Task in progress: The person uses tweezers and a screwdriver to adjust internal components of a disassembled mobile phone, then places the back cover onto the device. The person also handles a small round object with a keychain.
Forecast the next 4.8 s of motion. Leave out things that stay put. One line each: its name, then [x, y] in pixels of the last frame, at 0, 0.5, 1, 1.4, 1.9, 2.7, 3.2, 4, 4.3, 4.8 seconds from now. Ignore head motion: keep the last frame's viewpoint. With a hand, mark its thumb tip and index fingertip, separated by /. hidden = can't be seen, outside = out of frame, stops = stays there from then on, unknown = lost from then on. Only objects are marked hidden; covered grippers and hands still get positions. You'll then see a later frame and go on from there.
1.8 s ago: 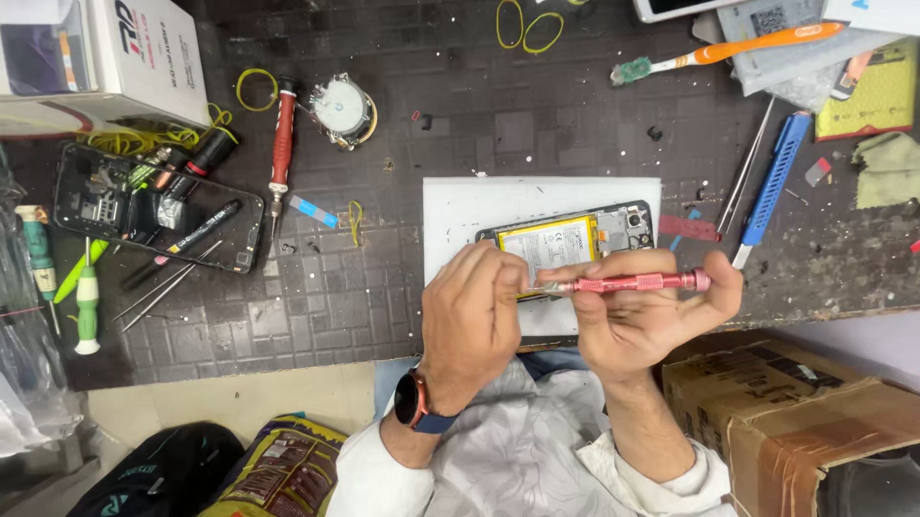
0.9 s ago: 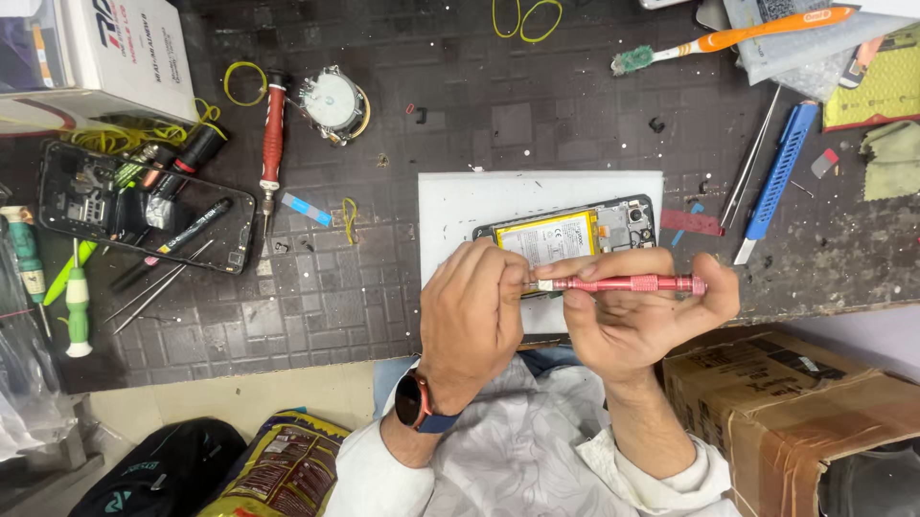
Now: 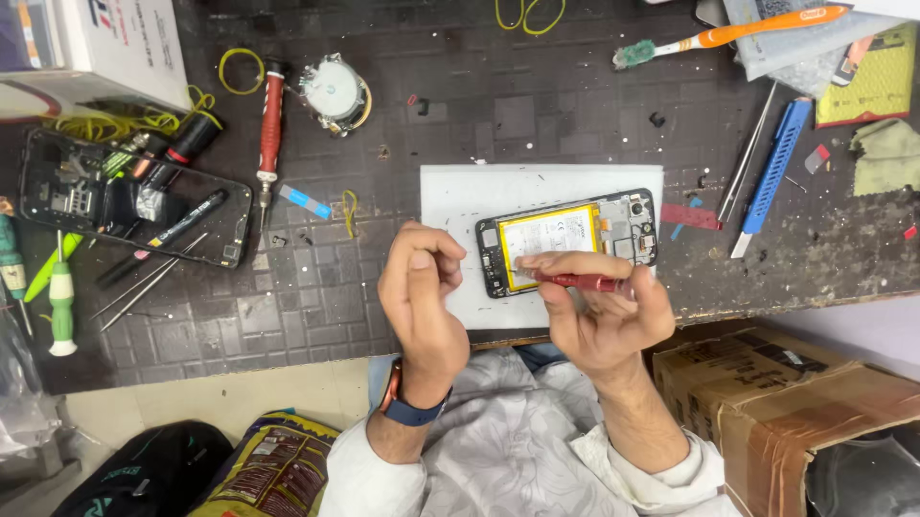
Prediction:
pink precision screwdriver: [582, 283] [554, 281] hidden hidden hidden [703, 109] [790, 4] [737, 40] [723, 49] [732, 14]
left hand: [422, 245]/[457, 255] [422, 250]/[460, 261] [423, 249]/[459, 261] [423, 250]/[459, 259] [420, 250]/[457, 259] [448, 250]/[473, 255] [459, 254]/[477, 258] [463, 255]/[477, 257] [500, 254]/[502, 245] [492, 263]/[495, 251]
right hand: [544, 282]/[633, 271] [526, 284]/[595, 279] [512, 298]/[543, 276] [526, 281]/[575, 259] [571, 285]/[587, 284] [652, 127]/[746, 45] outside unknown

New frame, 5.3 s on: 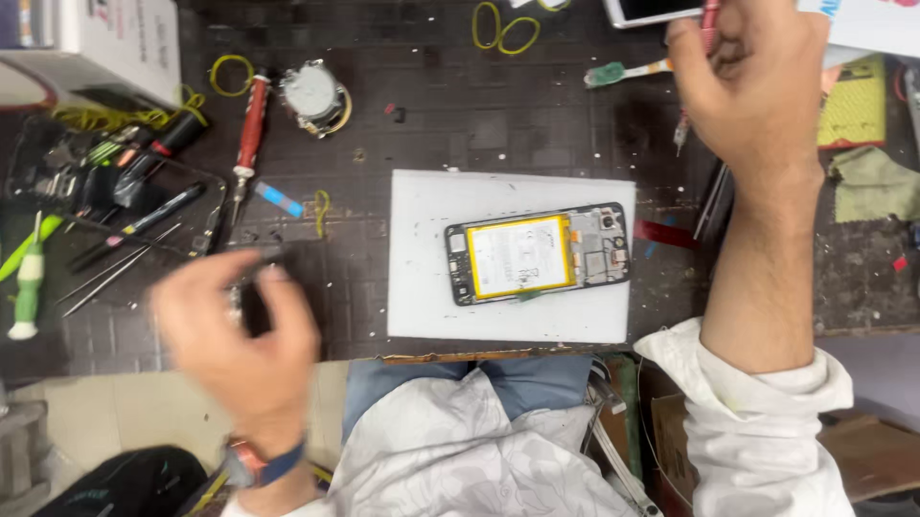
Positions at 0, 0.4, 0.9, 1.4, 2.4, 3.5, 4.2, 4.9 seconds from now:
pink precision screwdriver: [699, 65] [687, 66] [676, 72] [684, 79] hidden [669, 145] stops
left hand: [267, 279]/[254, 265] [212, 284]/[203, 257] [255, 255]/[248, 248] [492, 250]/[489, 234] [591, 228]/[587, 220] [591, 241]/[589, 217] [587, 232]/[582, 211] [587, 231]/[573, 218]
right hand: [687, 26]/[711, 42] [664, 48]/[702, 71] [653, 56]/[687, 82] [662, 52]/[687, 81] unknown

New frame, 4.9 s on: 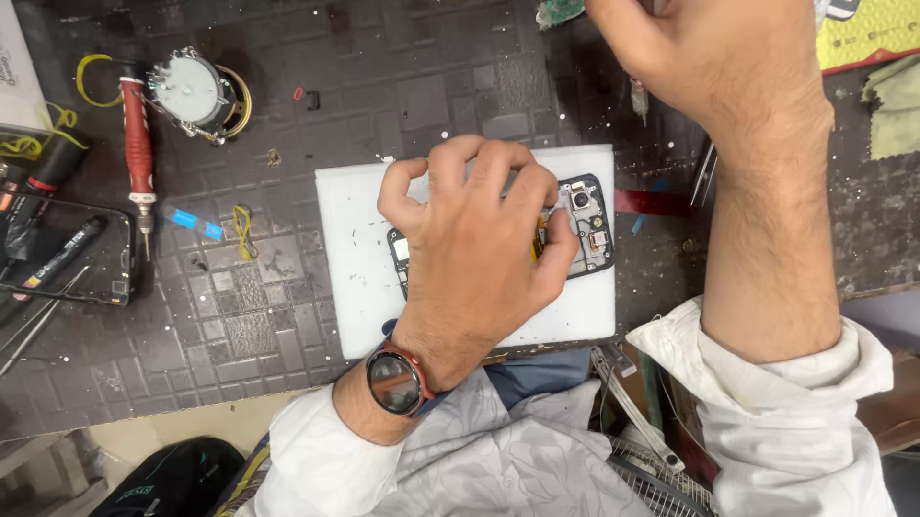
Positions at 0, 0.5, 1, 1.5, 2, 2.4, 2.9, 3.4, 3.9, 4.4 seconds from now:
pink precision screwdriver: [640, 95] [637, 96] [637, 47] [630, 46] [616, 64] [615, 65] [607, 66] stops
black phone back frame: [52, 248] [52, 248] [52, 248] [52, 248] outside outside [220, 279] [507, 294] [517, 296] [539, 303]
left hand: [558, 210]/[539, 198] [564, 215]/[546, 202] [485, 254]/[454, 247] [152, 320]/[109, 300] [60, 339]/[45, 329] outside [101, 455]/[132, 414] [342, 347]/[373, 327] [357, 346]/[380, 334] [412, 357]/[418, 351]
right hand: outside/[654, 27] outside/[650, 29] [603, 19]/outside [587, 22]/outside [591, 30]/outside [592, 29]/outside outside/[656, 3] [702, 1]/[672, 23] [723, 168]/outside [589, 344]/[610, 257]

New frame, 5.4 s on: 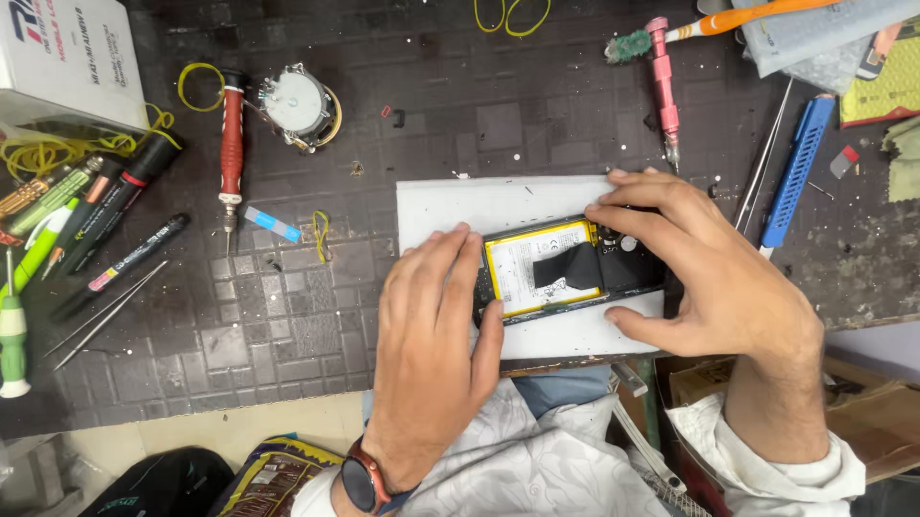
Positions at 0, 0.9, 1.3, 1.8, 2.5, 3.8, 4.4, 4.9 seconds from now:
opened phone with yellow-edged battery: [558, 266] [558, 266] [558, 266] [558, 266] [556, 272] [572, 307] [557, 302] [559, 306]
black phone back frame: [568, 266] [566, 264] [567, 263] [567, 265] [566, 264] [571, 303] stops
left hand: [497, 309]/[473, 237] [513, 319]/[448, 250] [507, 310]/[469, 243] [533, 331]/[492, 231] [524, 331]/[483, 241] [532, 339]/[527, 290] [533, 338]/[535, 306] [481, 340]/[477, 321]
right hand: [616, 312]/[600, 216] [595, 313]/[599, 207] [593, 313]/[619, 204] [593, 303]/[599, 199] [597, 316]/[605, 241] [611, 311]/[612, 285] [567, 317]/[579, 313] [521, 333]/[531, 322]

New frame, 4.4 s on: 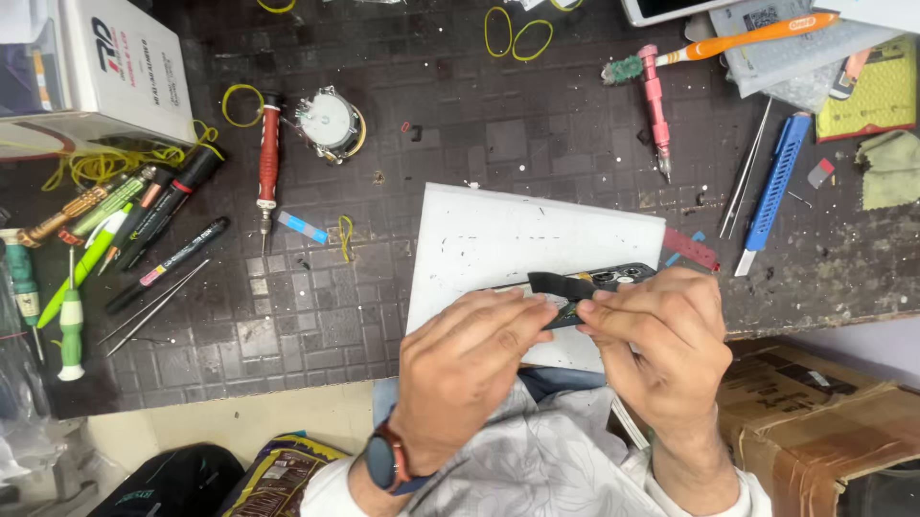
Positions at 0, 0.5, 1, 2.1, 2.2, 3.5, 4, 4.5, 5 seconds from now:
opened phone with yellow-edged battery: [568, 299] [570, 301] [566, 303] [582, 337] [582, 337] [578, 332] stops
black phone back frame: [572, 296] [575, 298] [570, 300] [578, 332] [579, 332] [575, 328] stops
left hand: [544, 334]/[547, 303] [496, 335]/[494, 317] [496, 328]/[491, 312] [544, 377]/[568, 356] [537, 374]/[566, 350] [534, 357]/[523, 341] [518, 355]/[517, 342] [520, 360]/[519, 352] [528, 358]/[525, 352]
right hand: [575, 317]/[587, 311] [533, 329]/[543, 318] [524, 326]/[538, 310] [608, 365]/[653, 371] [625, 366]/[659, 373] [724, 249]/[737, 242] [690, 214]/[697, 214] [540, 144]/[563, 133] [462, 55]/[454, 74]

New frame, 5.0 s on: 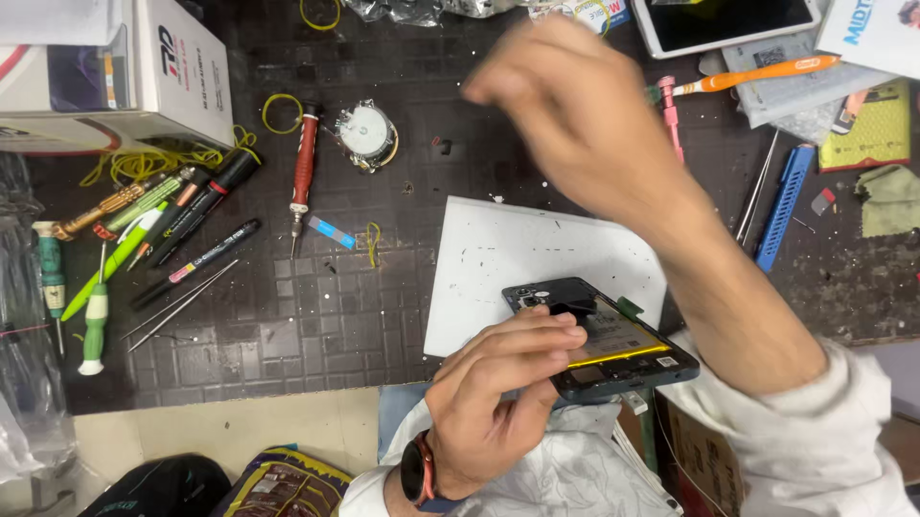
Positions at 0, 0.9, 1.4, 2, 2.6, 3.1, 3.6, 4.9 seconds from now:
opened phone with yellow-edged battery: [598, 336] [589, 311] [573, 302] [574, 303] [652, 365] [608, 319] [575, 294] [588, 276]
black phone back frame: [594, 332] [586, 310] [570, 304] [570, 305] [656, 373] [597, 318] [566, 293] [577, 276]
left hand: [554, 361]/[554, 353] [509, 350]/[454, 276] [524, 317]/[524, 285] [511, 324]/[494, 272] [592, 419]/[571, 361] [456, 317]/[457, 275] [453, 304]/[468, 259] [453, 293]/[468, 284]
right hand: [503, 76]/[492, 92] [645, 319]/[687, 309] [611, 321]/[628, 301] [606, 311]/[614, 309] [645, 332]/[668, 333] [636, 335]/[639, 351] [581, 338]/[588, 330] [562, 275]/[567, 243]

